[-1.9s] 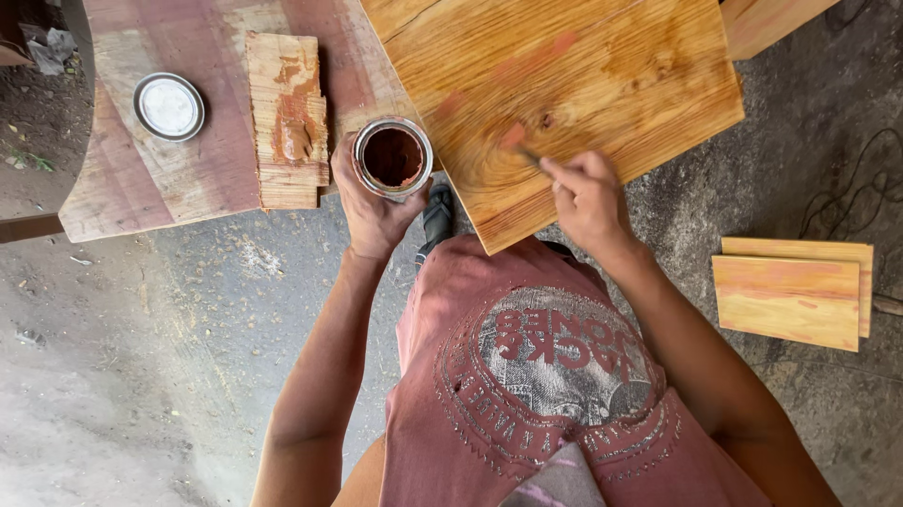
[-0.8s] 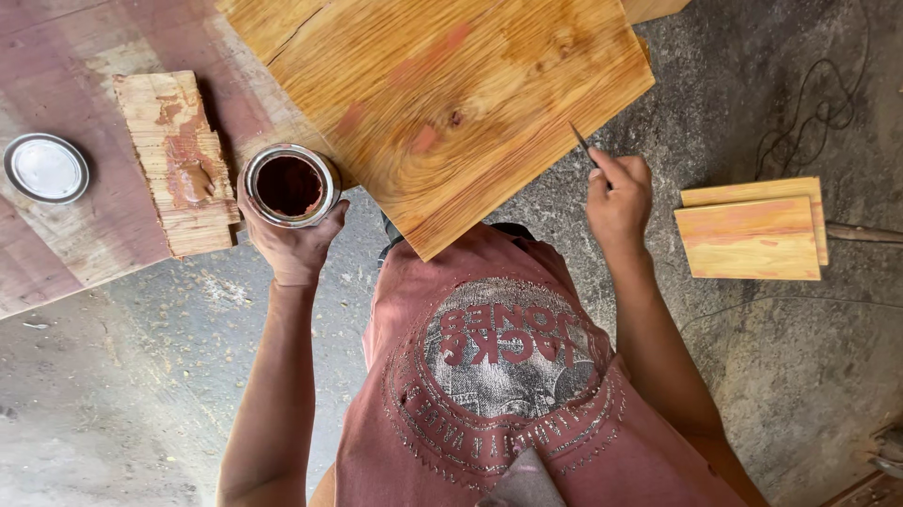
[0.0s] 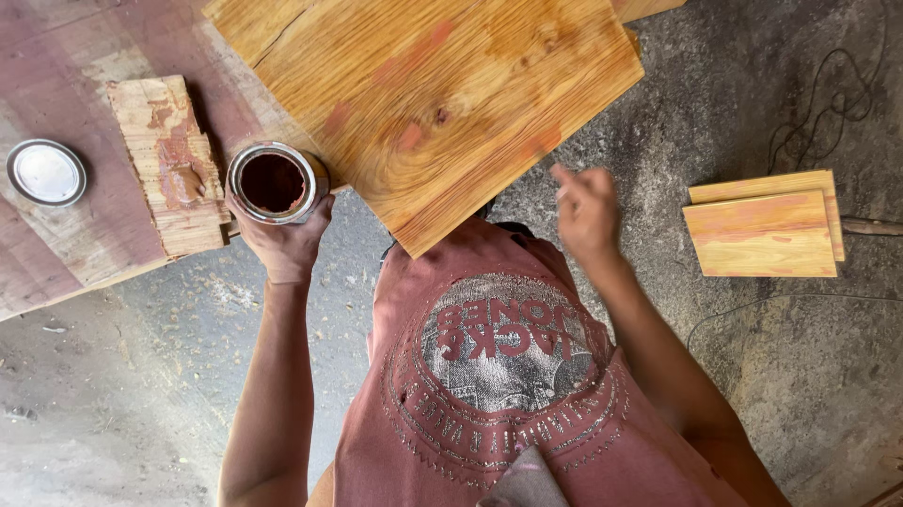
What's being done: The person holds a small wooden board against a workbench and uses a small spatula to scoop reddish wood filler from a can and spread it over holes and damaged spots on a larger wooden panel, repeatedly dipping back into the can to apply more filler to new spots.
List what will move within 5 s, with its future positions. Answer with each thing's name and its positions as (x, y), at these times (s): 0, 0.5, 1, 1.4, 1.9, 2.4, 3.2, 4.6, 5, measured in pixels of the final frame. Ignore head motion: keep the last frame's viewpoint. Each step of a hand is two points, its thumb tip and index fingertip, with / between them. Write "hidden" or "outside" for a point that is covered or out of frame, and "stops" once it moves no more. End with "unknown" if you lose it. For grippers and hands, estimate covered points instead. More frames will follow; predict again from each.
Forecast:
small open can of wood filler: (274, 182) (308, 206) (410, 203) (406, 206) (414, 192) (421, 186) (425, 182) (496, 115) (493, 107)
small metal spatula: (550, 163) (560, 160) (591, 110) (597, 103) (577, 103) (612, 88) (553, 75) (658, 101) (637, 77)
left hand: (333, 198)/(245, 168) (367, 220)/(283, 191) (445, 215)/(370, 186) (450, 198)/(374, 191) (457, 197)/(382, 175) (463, 200)/(393, 169) (466, 201)/(397, 165) (512, 161)/(466, 81) (515, 144)/(457, 82)
right hand: (565, 191)/(560, 176) (580, 172)/(570, 153) (590, 149)/(584, 126) (594, 142)/(586, 123) (596, 130)/(593, 104) (607, 121)/(601, 99) (570, 101)/(565, 76) (669, 120)/(670, 102) (646, 99)/(641, 78)

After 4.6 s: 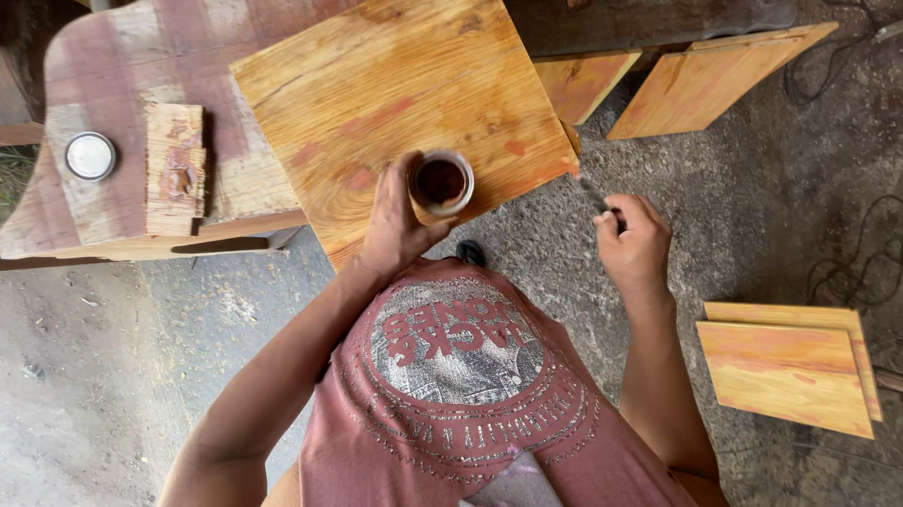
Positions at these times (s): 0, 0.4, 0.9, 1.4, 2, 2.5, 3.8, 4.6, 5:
small open can of wood filler: (440, 182) (439, 177) (436, 180) (435, 180) (302, 244) (264, 282) (336, 261) (404, 198) (394, 207)
small metal spatula: (594, 196) (597, 177) (592, 167) (589, 173) (486, 236) (431, 260) (335, 274) (534, 97) (519, 102)
left hand: (452, 223)/(415, 150) (457, 209)/(413, 150) (456, 211)/(415, 153) (456, 211)/(410, 149) (343, 253)/(264, 220) (287, 301)/(212, 265) (331, 296)/(275, 240) (444, 210)/(362, 168) (328, 231)/(293, 231)
right hand: (604, 214)/(604, 198) (605, 197)/(600, 178) (613, 185)/(601, 169) (608, 175)/(595, 167) (503, 247)/(489, 232) (459, 285)/(448, 265) (375, 277)/(356, 263) (556, 104)/(553, 96) (539, 104)/(539, 101)

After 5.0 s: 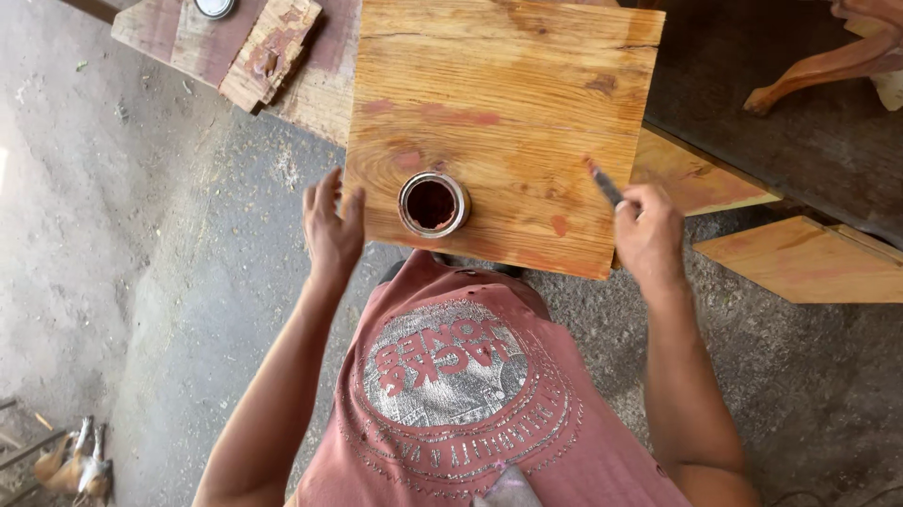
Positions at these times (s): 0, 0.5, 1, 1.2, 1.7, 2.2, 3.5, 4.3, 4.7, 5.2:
small open can of wood filler: (432, 206) (432, 206) (399, 96) (389, 70) (324, 231) (339, 312) (357, 299) (367, 294) (361, 300) (355, 304)
small metal spatula: (607, 187) (595, 235) (442, 281) (481, 294) (551, 249) (522, 216) (465, 246) (505, 157) (509, 170) (485, 239)
large wooden panel with filler patches: (501, 134) (506, 141) (462, 141) (451, 131) stops
left hand: (361, 190)/(336, 168) (372, 136)/(367, 136) (422, 66)/(420, 20) (410, 100)/(395, 11) (360, 247)/(295, 191) (374, 316)/(297, 284) (393, 309)/(310, 275) (401, 307)/(321, 266) (394, 313)/(316, 275) (386, 314)/(305, 282)
right hand: (623, 202)/(625, 198) (605, 255)/(610, 250) (454, 304)/(459, 297) (494, 316)/(495, 310) (568, 265)/(566, 253) (549, 225)/(537, 213) (489, 241)/(476, 236) (533, 164)/(517, 156) (531, 188)/(517, 179) (513, 225)/(496, 220)

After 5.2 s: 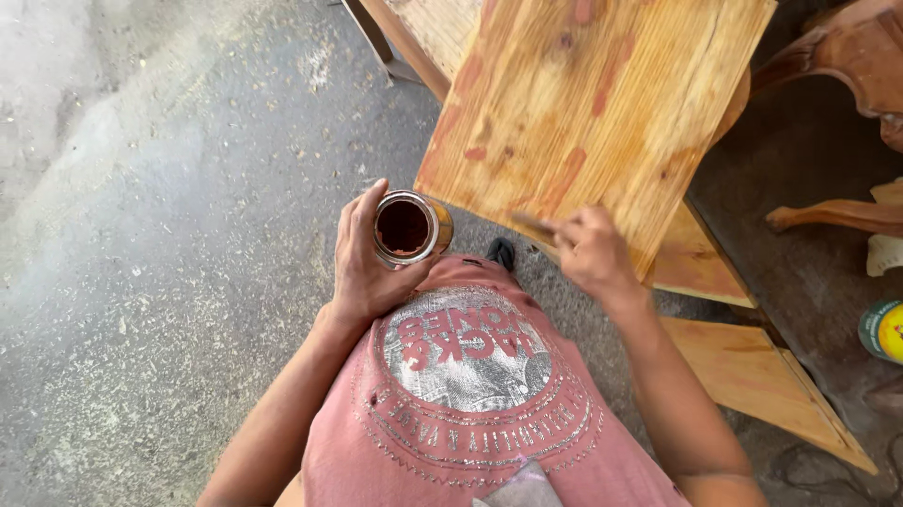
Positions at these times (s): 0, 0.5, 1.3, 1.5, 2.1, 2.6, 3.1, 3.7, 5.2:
small open can of wood filler: (406, 227) (410, 226) (408, 225) (402, 215) (407, 215) (428, 211) (468, 184) (502, 184) (468, 177)
small metal spatula: (536, 224) (578, 124) (527, 148) (564, 122) (519, 122) (527, 155) (550, 168) (583, 188) (592, 241)
left hand: (431, 250)/(377, 181) (436, 252)/(383, 178) (439, 256)/(381, 177) (433, 245)/(375, 166) (435, 246)/(378, 168) (455, 247)/(408, 162) (484, 224)/(443, 135) (506, 224)/(487, 136) (489, 211)/(456, 132)
right hand: (570, 223)/(554, 212) (587, 145)/(577, 128) (549, 164)/(538, 149) (572, 156)/(563, 138) (539, 137)/(531, 123) (553, 162)/(538, 149) (570, 185)/(562, 173) (626, 218)/(613, 194) (619, 271)/(606, 250)

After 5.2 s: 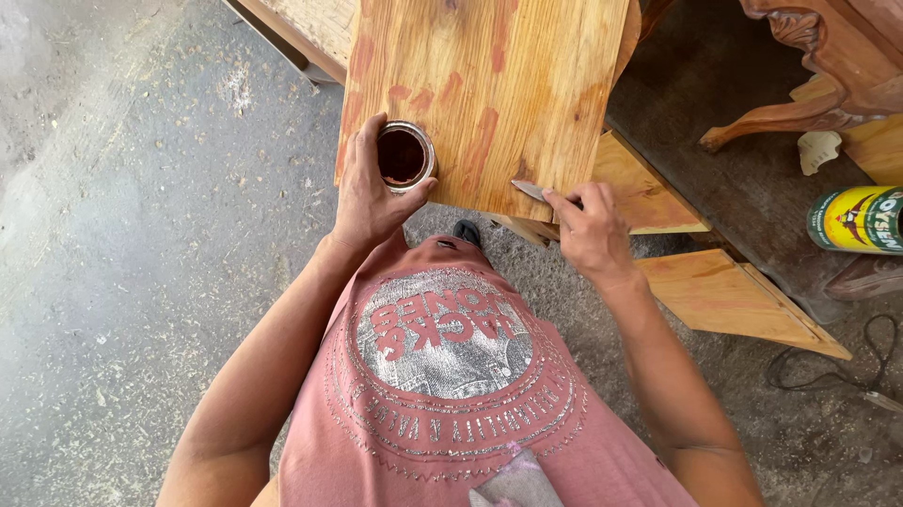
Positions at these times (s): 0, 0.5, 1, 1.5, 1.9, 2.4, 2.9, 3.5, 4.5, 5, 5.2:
small metal spatula: (533, 190) (544, 185) (561, 168) (552, 182) (553, 172) (515, 202) (578, 186) (597, 184) (588, 119) (607, 93) (610, 127)
right hand: (563, 213)/(547, 195) (565, 210)/(552, 196) (586, 179)/(572, 166) (576, 199)/(562, 188) (572, 193)/(561, 179) (547, 212)/(533, 202) (602, 205)/(591, 189) (617, 203)/(607, 187) (605, 139)/(598, 124) (623, 119)/(617, 100) (636, 134)/(623, 119)

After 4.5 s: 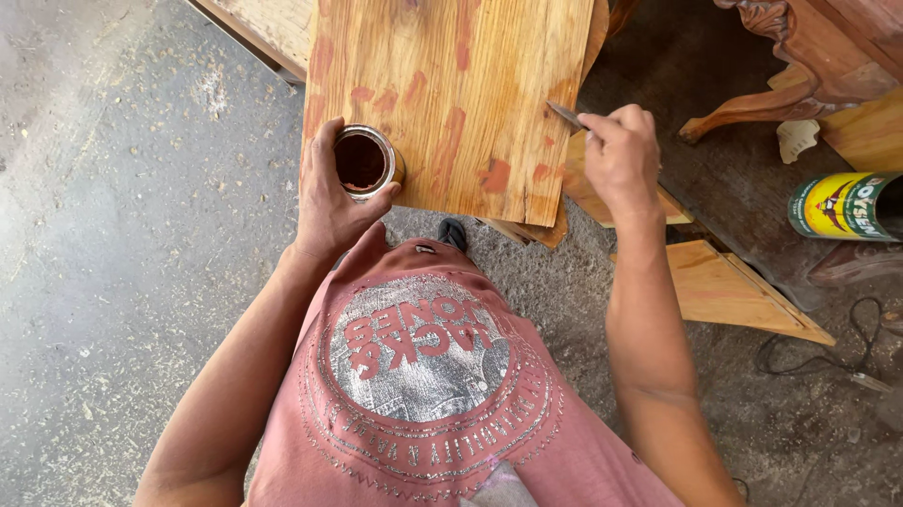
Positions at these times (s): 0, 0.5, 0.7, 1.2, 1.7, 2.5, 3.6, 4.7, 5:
small open can of wood filler: (363, 161) (368, 161) (373, 161) (393, 163) (467, 197) (400, 144) (398, 142) (403, 141) (407, 140)
small metal spatula: (569, 115) (588, 88) (592, 123) (602, 155) (485, 202) (612, 100) outside outside (538, 20)
left hand: (393, 188)/(336, 119) (397, 190)/(342, 120) (402, 193)/(346, 122) (416, 202)/(360, 125) (466, 235)/(464, 156) (440, 158)/(372, 94) (429, 143)/(387, 104) (435, 142)/(392, 104) (440, 141)/(395, 103)
right hand: (587, 136)/(579, 120) (604, 114)/(598, 94) (619, 128)/(605, 114) (621, 173)/(613, 155) (506, 215)/(499, 202) (640, 120)/(627, 103) outside outside (568, 30)/(549, 17)

